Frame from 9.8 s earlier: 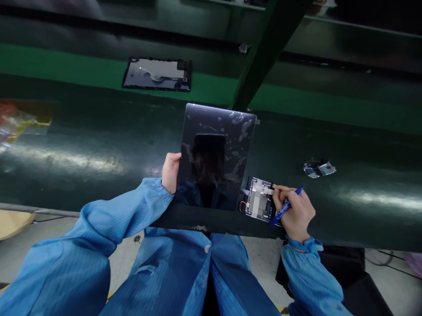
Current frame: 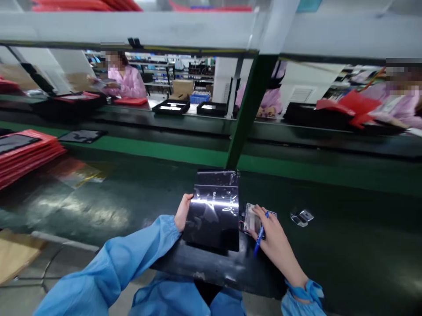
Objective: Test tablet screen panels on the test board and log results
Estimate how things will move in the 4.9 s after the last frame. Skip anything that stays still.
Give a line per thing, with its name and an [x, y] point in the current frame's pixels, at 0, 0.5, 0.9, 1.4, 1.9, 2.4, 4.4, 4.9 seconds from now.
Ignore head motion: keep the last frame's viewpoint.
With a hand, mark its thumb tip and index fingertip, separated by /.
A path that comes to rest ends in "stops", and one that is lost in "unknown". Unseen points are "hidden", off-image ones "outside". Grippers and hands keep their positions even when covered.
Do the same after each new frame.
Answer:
black tablet screen panel: [213, 212] [217, 210] [217, 197] [219, 202] [222, 240] [218, 197] [211, 220] [215, 218]
blue pen: [261, 233] [258, 223] [256, 217] [256, 227] [253, 217] [255, 221] [253, 205] [216, 192]
clear protective film: [213, 212] [217, 210] [217, 197] hidden hidden hidden [223, 214] [208, 204]
left hand: [195, 195]/[205, 194] [196, 196]/[200, 197] [196, 197]/[197, 197] [199, 213]/[191, 210] [207, 228]/[204, 220] [197, 193]/[203, 196] [193, 205]/[191, 200] unknown
right hand: [250, 224]/[253, 207] [245, 209]/[241, 199] [241, 201]/[237, 195] [244, 213]/[240, 212] [234, 220]/[237, 225] [242, 208]/[239, 212] [246, 190]/[247, 196] [204, 172]/[205, 180]

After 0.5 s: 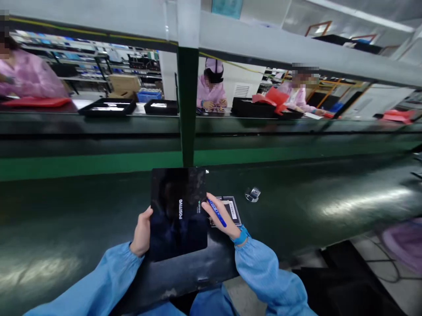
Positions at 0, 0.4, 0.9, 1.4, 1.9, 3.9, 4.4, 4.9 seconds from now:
black tablet screen panel: [179, 212] [176, 200] [178, 204] [182, 245] [175, 201] [178, 224] [180, 221] [183, 218]
blue pen: [217, 212] [214, 208] [214, 218] [212, 208] [213, 213] [210, 198] [166, 197] [206, 177]
clear protective film: [179, 212] [176, 200] hidden hidden hidden [183, 216] [157, 214] [159, 210]
left hand: [152, 207]/[157, 205] [151, 208]/[154, 207] [156, 225]/[145, 225] [167, 239]/[160, 232] [147, 204]/[156, 205] [154, 216]/[152, 211] unknown
right hand: [203, 204]/[198, 195] [199, 196]/[195, 192] [203, 208]/[199, 209] [195, 219]/[197, 222] [200, 204]/[199, 208] [203, 184]/[204, 190] [145, 180]/[149, 188] [180, 164]/[184, 174]

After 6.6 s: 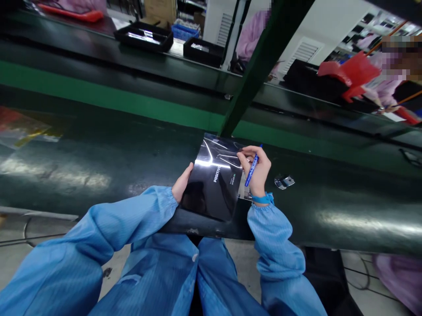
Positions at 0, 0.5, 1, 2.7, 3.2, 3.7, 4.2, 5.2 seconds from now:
blue pen: [253, 166] [250, 167] [269, 170] [255, 184] [251, 184] [256, 184] stops
right hand: [239, 154]/[244, 151] [236, 155]/[240, 152] [265, 154]/[262, 149] [245, 165]/[237, 166] [242, 167]/[236, 168] [245, 165]/[237, 166] stops

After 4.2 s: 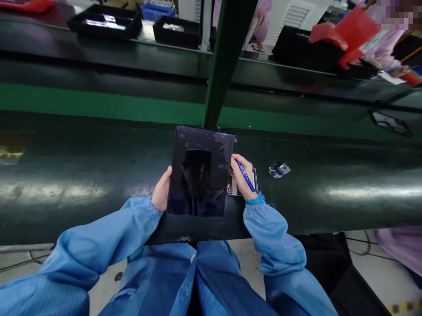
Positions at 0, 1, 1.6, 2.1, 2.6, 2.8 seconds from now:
blue pen: [246, 176] [246, 176] [246, 177] [246, 177] [257, 165] [255, 158]
left hand: [171, 167]/[187, 163] [172, 167]/[184, 162] [171, 166]/[182, 160] [172, 167]/[181, 160] [172, 175]/[183, 169] [174, 177]/[182, 172]
right hand: [229, 157]/[225, 160] [229, 157]/[225, 161] [229, 157]/[225, 161] [229, 157]/[225, 161] [242, 144]/[234, 147] [240, 139]/[240, 151]

